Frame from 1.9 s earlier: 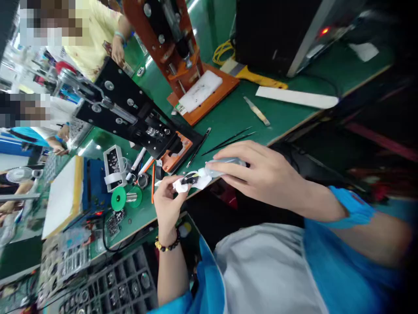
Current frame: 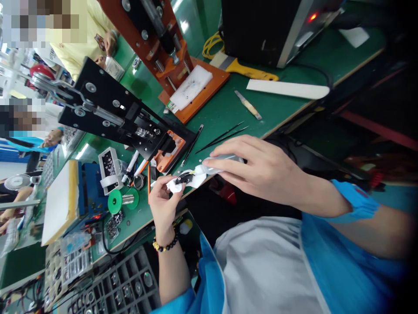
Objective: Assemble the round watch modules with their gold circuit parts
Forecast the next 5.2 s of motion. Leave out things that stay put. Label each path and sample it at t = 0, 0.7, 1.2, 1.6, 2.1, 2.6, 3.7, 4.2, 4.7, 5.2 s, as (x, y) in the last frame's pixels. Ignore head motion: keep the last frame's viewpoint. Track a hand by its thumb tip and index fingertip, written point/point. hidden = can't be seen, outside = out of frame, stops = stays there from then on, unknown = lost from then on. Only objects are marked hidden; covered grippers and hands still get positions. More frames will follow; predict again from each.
clear glue bottle with yellow needle tip: (217, 165) (223, 165) (225, 164) (215, 168) (208, 172) (214, 166) (200, 168) stops
round black watch module: (184, 178) (183, 177) (183, 176) (181, 177) (179, 176) (180, 177) (163, 176) stops
white wiping cloth: (193, 181) (193, 180) (194, 180) (189, 181) (186, 181) (188, 180) (175, 175) stops
left hand: (184, 184)/(177, 178) (183, 183)/(174, 179) (183, 182)/(173, 177) (182, 182)/(167, 174) (180, 182)/(166, 175) (180, 181)/(171, 172) (163, 178)/(154, 173) stops
right hand: (221, 167)/(206, 163) (229, 167)/(213, 164) (232, 166)/(216, 162) (220, 171)/(206, 166) (210, 175)/(195, 170) (219, 169)/(204, 163) (204, 167)/(194, 160) stops

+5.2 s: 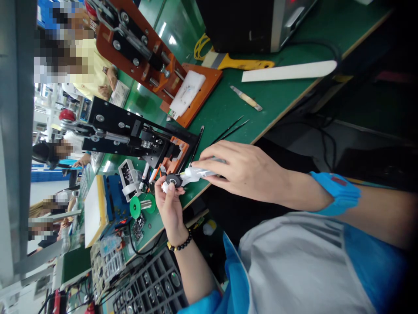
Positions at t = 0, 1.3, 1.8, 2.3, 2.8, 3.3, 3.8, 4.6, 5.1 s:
clear glue bottle with yellow needle tip: (204, 171) (203, 166) (223, 95) (217, 101) (221, 101) stops
round black watch module: (174, 181) (174, 180) (177, 181) (180, 182) (188, 179) (193, 163) (202, 175) (203, 172) (208, 171)
white wiping cloth: (185, 179) (188, 177) (191, 178) (193, 178) (190, 183) (195, 177) (191, 176) stops
small dark flat block: hidden hidden hidden hidden hidden hidden (168, 188) (189, 199) (190, 196)
right hand: (208, 170)/(196, 164) (200, 170)/(190, 164) (217, 107)/(215, 86) (221, 119)/(217, 100) (191, 183)/(187, 179) (195, 166)/(194, 162) (207, 180)/(198, 176) (209, 180)/(200, 169) (214, 177)/(207, 167)

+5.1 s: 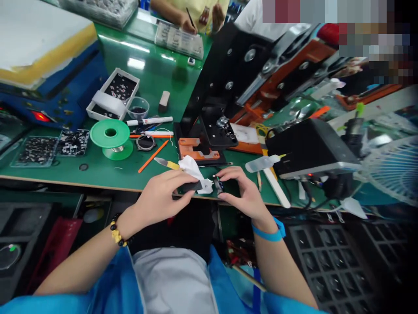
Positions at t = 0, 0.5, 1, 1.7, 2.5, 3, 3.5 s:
round black watch module: (217, 185) (215, 186) (214, 185) (215, 185) (213, 183) (213, 181) (235, 177)
small dark flat block: (190, 187) (189, 188) (188, 188) (191, 187) (188, 186) (192, 179) (197, 171)
left hand: (191, 191)/(199, 183) (190, 191)/(199, 183) (189, 191)/(198, 184) (190, 189)/(198, 183) (190, 188)/(198, 183) (247, 198)/(223, 186) (208, 181)/(203, 175)
right hand: (216, 193)/(221, 183) (214, 194)/(218, 183) (211, 194)/(216, 183) (219, 193)/(222, 179) (218, 193)/(218, 182) (209, 192)/(220, 179) (223, 192)/(233, 177)

